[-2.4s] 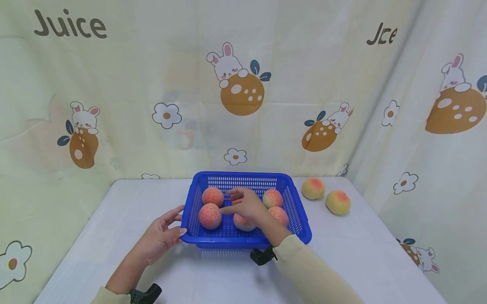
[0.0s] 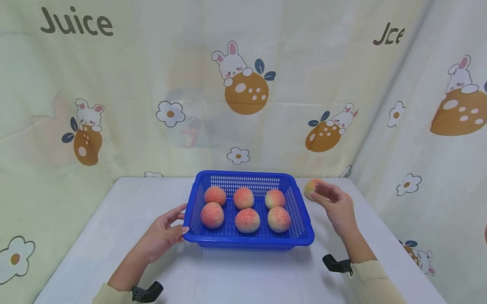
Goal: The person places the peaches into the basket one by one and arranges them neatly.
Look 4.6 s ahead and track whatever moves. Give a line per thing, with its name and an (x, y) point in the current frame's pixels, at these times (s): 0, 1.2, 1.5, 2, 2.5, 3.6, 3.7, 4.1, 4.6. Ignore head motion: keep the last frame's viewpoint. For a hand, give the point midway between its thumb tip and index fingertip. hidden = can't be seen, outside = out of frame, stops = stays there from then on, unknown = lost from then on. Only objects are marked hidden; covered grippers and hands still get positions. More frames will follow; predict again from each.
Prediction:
large yellow peach with red blush: (340, 204) (340, 204) (340, 204) (340, 204) (340, 204) (340, 204) (339, 204) (334, 204) (331, 203)
right hand: (320, 186) (348, 195) (352, 197) (352, 199) (349, 198) (348, 197) (347, 197) (341, 197) (338, 196)

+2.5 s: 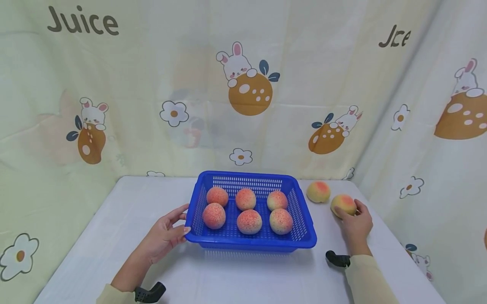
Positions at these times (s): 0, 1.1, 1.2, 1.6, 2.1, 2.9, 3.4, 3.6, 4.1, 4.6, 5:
large yellow peach with red blush: (343, 207) (342, 207) (342, 207) (337, 207) (334, 205) (326, 201) (313, 200) (308, 201) (295, 202) (281, 205) (273, 207)
right hand: (352, 201) (350, 200) (350, 200) (344, 200) (341, 198) (334, 194) (321, 194) (315, 194) (303, 196) (290, 199) (281, 201)

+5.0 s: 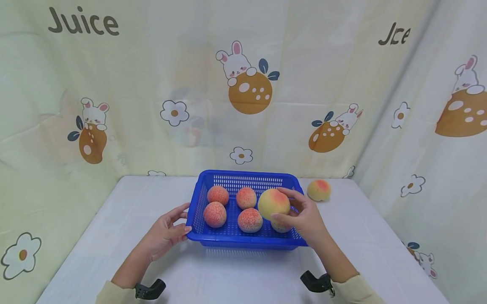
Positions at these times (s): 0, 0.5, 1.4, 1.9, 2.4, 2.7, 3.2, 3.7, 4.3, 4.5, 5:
large yellow peach with red blush: (274, 205) (265, 207) (254, 209) (244, 215) (238, 218) (235, 220) (234, 222) (232, 224) stops
right hand: (282, 199) (273, 201) (262, 203) (252, 207) (246, 211) (243, 213) (242, 216) (240, 219) (239, 221) stops

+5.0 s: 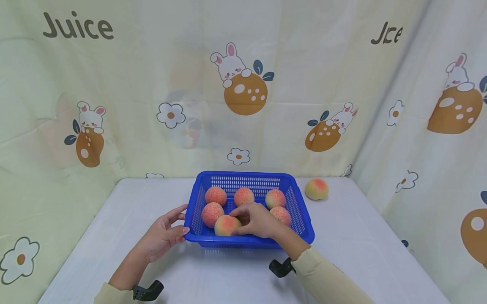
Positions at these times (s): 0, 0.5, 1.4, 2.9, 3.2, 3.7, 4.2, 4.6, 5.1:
right hand: (238, 222) (245, 216) (271, 203) (322, 184) stops

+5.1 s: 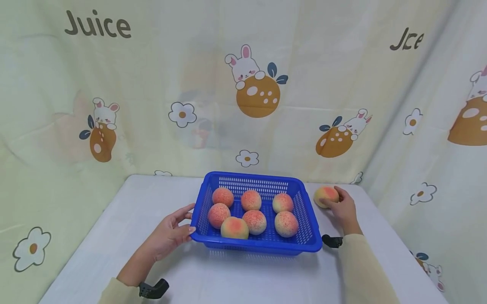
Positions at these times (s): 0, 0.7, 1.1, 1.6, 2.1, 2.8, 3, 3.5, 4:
large yellow peach with red blush: (326, 198) (326, 202) (330, 204) (333, 205) (334, 204) (330, 206) (328, 208) (317, 214) (308, 215)
right hand: (334, 190) (334, 195) (337, 197) (339, 198) (341, 196) (337, 198) (335, 200) (325, 206) (315, 206)

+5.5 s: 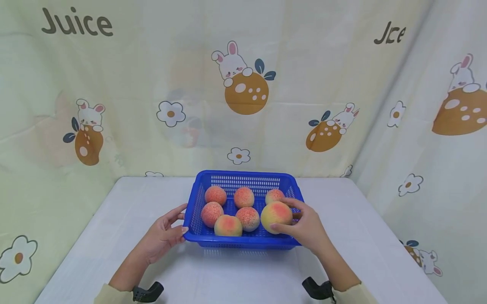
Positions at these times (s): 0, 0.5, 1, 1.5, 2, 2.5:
large yellow peach with red blush: (276, 217) (273, 221) (270, 224) (266, 227) stops
right hand: (282, 209) (277, 213) (274, 219) (273, 219) (273, 218) (281, 211)

